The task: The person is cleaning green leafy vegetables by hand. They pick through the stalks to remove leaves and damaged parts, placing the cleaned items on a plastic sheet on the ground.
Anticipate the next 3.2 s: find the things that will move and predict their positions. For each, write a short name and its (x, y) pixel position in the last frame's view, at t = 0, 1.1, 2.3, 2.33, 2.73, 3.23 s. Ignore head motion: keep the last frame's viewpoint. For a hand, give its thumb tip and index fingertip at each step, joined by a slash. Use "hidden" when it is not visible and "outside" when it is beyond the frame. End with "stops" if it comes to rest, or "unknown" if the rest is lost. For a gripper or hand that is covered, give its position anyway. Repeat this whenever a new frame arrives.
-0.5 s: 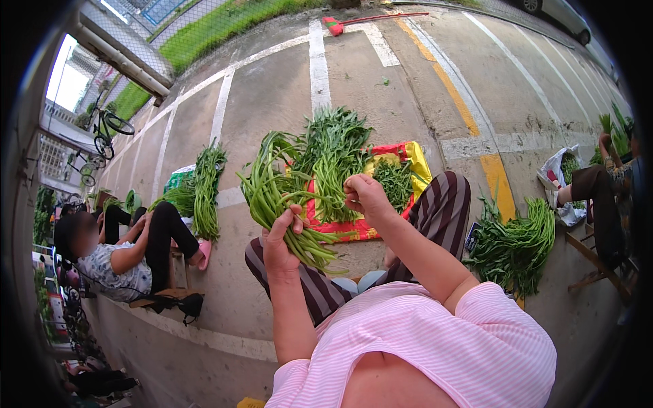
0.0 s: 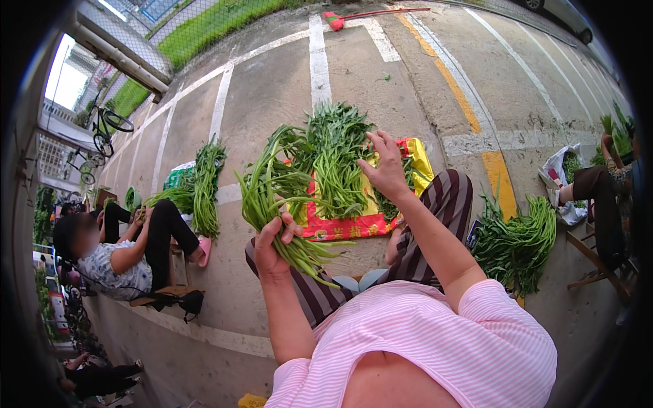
bunch of green leafy stalks: (265, 198) (289, 207) (232, 211) (230, 210) (222, 210) (258, 208)
left hand: (277, 221)/(278, 200) (305, 230)/(309, 209) (245, 250)/(250, 224) (243, 251)/(248, 225) (237, 253)/(244, 225) (267, 245)/(278, 217)
right hand: (364, 150)/(367, 143) (332, 196)/(330, 192) (361, 150)/(357, 148) (361, 149)/(357, 146) (346, 151)/(342, 143) (318, 156)/(308, 152)

